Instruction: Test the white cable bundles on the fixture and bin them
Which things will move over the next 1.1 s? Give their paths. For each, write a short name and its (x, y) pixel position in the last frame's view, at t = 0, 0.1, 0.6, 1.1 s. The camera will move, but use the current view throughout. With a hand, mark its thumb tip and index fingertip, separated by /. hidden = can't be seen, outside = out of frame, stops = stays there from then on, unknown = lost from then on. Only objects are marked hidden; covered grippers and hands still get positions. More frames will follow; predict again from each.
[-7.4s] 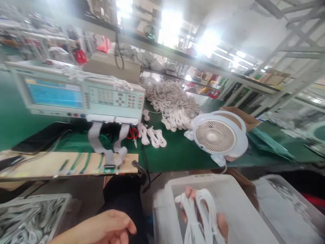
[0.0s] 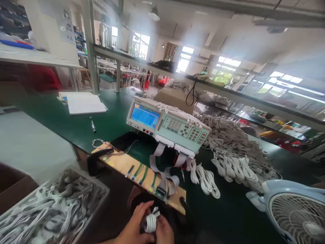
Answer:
coiled white cable bundle: (151, 221) (150, 223) (162, 233) (160, 229)
left hand: (153, 243)/(153, 206) (155, 235)/(156, 212) (160, 212)/(158, 215) (158, 209)/(153, 210)
right hand: (156, 214)/(152, 213) (154, 220)/(154, 214) (166, 214)/(163, 209) (164, 214)/(162, 208)

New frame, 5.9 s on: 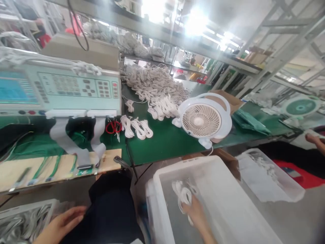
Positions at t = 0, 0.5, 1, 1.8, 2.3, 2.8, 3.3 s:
coiled white cable bundle: (180, 193) (93, 199) (74, 194) (94, 191) (93, 188) (91, 188) (89, 188)
coiled white cable bundle: (187, 202) (124, 196) (82, 216) hidden hidden hidden (99, 199)
left hand: (86, 215)/(90, 210) (100, 195)/(110, 184) unknown
right hand: (184, 203)/(181, 195) (115, 193)/(127, 175) (83, 183)/(86, 190) (93, 176)/(98, 176) (94, 172)/(99, 173) (93, 171)/(96, 171) (93, 176)/(98, 174)

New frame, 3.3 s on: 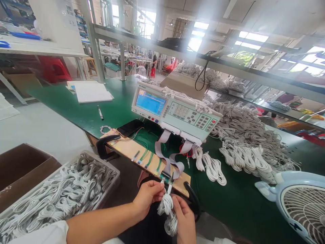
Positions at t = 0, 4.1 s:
coiled white cable bundle: (171, 225) (165, 207)
left hand: (164, 184)/(162, 189) (162, 198)/(161, 198)

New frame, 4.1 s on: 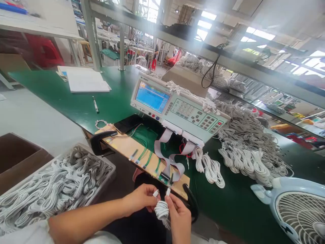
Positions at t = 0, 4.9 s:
right hand: (167, 196)/(166, 194) outside

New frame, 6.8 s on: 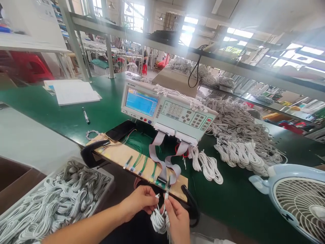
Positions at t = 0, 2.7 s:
left hand: (160, 200)/(155, 200) (159, 188)/(163, 201)
right hand: (166, 199)/(162, 196) (170, 201)/(169, 199)

